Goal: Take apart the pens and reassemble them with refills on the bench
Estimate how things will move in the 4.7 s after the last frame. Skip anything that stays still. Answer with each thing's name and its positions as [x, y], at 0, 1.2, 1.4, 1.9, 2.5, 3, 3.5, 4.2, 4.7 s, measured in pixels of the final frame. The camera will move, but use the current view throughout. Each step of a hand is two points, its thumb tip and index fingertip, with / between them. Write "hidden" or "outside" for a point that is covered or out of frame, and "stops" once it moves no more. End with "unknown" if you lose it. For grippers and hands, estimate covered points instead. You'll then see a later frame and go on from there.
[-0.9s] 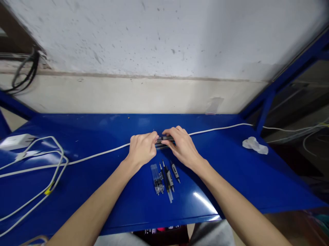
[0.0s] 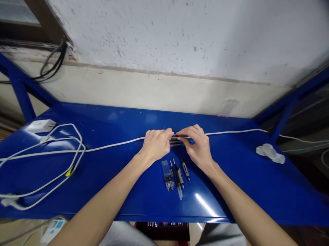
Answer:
grey and black pen top: [184, 136] [192, 132] [202, 131] [180, 156] [180, 160] [178, 162] [193, 138] [190, 167] [188, 173]
black ink refill: hidden [176, 130] [172, 125] [174, 127] [175, 128] [175, 128] [177, 127] [181, 132] [182, 132]
left hand: [166, 136]/[168, 140] [166, 129]/[166, 133] [162, 125]/[162, 130] [163, 126]/[164, 131] [164, 127]/[164, 133] [164, 128]/[164, 133] [166, 128]/[166, 133] [170, 133]/[170, 138] [170, 133]/[170, 138]
right hand: [179, 136]/[176, 136] [189, 130]/[186, 132] [191, 128]/[190, 132] [168, 164]/[169, 166] [171, 167]/[170, 172] [170, 169]/[168, 174] [183, 137]/[182, 140] [182, 156]/[187, 157] [180, 154]/[184, 156]

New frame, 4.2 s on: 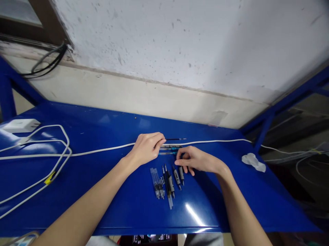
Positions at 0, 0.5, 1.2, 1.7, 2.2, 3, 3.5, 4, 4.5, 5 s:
black ink refill: [175, 139] [176, 139] [169, 143] [168, 185] stops
clear pen barrel with blue grip: [161, 153] [161, 153] [161, 153] [161, 153] [161, 153] [161, 153] [161, 153] [164, 155] [178, 142] [174, 143]
blue pen top: hidden hidden hidden hidden hidden hidden hidden [176, 151] [179, 141] [176, 142]
left hand: [163, 140]/[163, 144] [164, 140]/[163, 145] [165, 141]/[165, 144] [165, 141]/[164, 144] [165, 141]/[164, 144] [165, 141]/[164, 144] [152, 146]/[148, 149] [154, 156]/[153, 156] [172, 141]/[172, 141] [173, 143]/[172, 143]
right hand: [174, 163]/[179, 164] [173, 160]/[176, 163] [169, 145]/[171, 153] [160, 159]/[165, 164] [162, 158]/[166, 165] [163, 177]/[164, 174] [171, 146]/[172, 148] [169, 154]/[171, 152] [176, 140]/[174, 144] [177, 138]/[178, 148]

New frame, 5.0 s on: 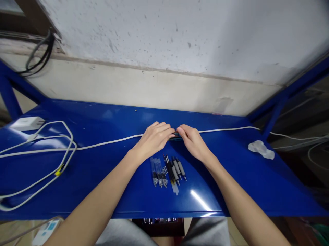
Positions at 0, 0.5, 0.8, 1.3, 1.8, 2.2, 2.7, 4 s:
blue pen top: [177, 132] [172, 133] [173, 133] [174, 133] [172, 132] [175, 130] [176, 131] [167, 147]
left hand: [174, 134]/[173, 134] [161, 133]/[163, 138] [162, 134]/[164, 138] [164, 133]/[165, 138] [164, 134]/[164, 139] [168, 131]/[164, 136] [169, 130]/[169, 131] [162, 124]/[163, 130]
right hand: [178, 128]/[180, 138] [175, 132]/[171, 136] [173, 133]/[170, 136] [176, 131]/[173, 135] [174, 133]/[170, 136] [181, 132]/[176, 133] [176, 132]/[173, 134] [161, 151]/[162, 152]

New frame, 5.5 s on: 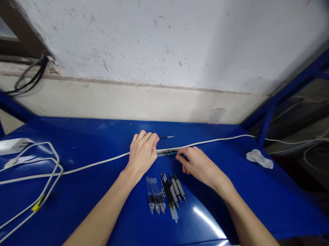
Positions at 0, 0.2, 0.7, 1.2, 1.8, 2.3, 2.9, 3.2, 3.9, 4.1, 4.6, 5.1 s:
blue pen top: [184, 157] [187, 176] [185, 180] stops
black ink refill: [166, 137] [167, 138] [171, 142] [170, 181] [168, 195] stops
clear pen barrel with blue grip: hidden hidden hidden hidden hidden hidden [158, 156] [158, 156] [165, 151] [164, 151] [164, 139] [162, 141]
left hand: [155, 139]/[157, 144] [155, 139]/[158, 144] [166, 143]/[167, 148] [162, 140]/[162, 144] [162, 140]/[162, 145] [161, 140]/[161, 145] [136, 162]/[134, 166] [140, 169]/[136, 177] [162, 140]/[165, 144] [157, 137]/[162, 138] [140, 145]/[150, 144] [132, 137]/[136, 136]
right hand: [177, 158]/[180, 167] [178, 170]/[184, 175] [176, 139]/[171, 139] [164, 153]/[169, 167] [160, 161]/[167, 172] [160, 169]/[170, 176] [171, 150]/[171, 152] [168, 155]/[170, 152] [170, 148]/[170, 149] [171, 146]/[171, 153] [174, 144]/[173, 148] [172, 145]/[171, 150]

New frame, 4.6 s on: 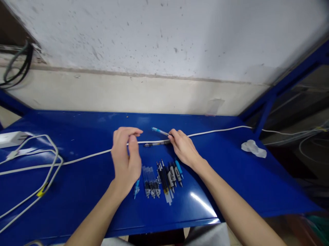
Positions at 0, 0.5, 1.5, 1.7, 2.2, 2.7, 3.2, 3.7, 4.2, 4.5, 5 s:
blue pen top: [171, 137] [170, 137] [170, 134] [173, 135] [173, 135] [169, 135] [169, 132] [169, 136] [179, 141] [165, 160] [165, 161]
black ink refill: hidden hidden hidden hidden hidden hidden hidden hidden [157, 124] [159, 125] [163, 128]
left hand: [134, 136]/[143, 135] [125, 129]/[130, 127] [161, 135]/[160, 138] [163, 134]/[162, 136] [162, 133]/[161, 134] [161, 134]/[162, 135] [157, 133]/[164, 129] [162, 135]/[163, 134] [144, 125]/[148, 129] [146, 126]/[150, 131] [151, 127]/[153, 131]
right hand: [170, 136]/[170, 139] [168, 137]/[167, 141] [168, 135]/[166, 132] [171, 133]/[169, 136] [169, 135]/[170, 132] [171, 133]/[167, 135] [176, 135]/[165, 132] [169, 136]/[166, 135] [168, 136]/[169, 144] [156, 169]/[154, 167] [155, 167]/[154, 171]

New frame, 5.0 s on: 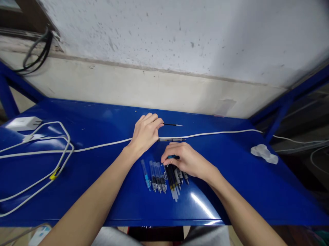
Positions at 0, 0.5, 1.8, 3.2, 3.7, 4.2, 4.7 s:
blue pen top: [174, 157] [196, 142] [198, 185] stops
black ink refill: [173, 124] [173, 127] [164, 156] [168, 173] [170, 180] stops
right hand: [163, 163]/[161, 166] [185, 142]/[189, 150] [170, 140]/[172, 143] [163, 137]/[166, 145] [173, 143]/[177, 152] [170, 149]/[173, 156] [168, 157]/[176, 160]

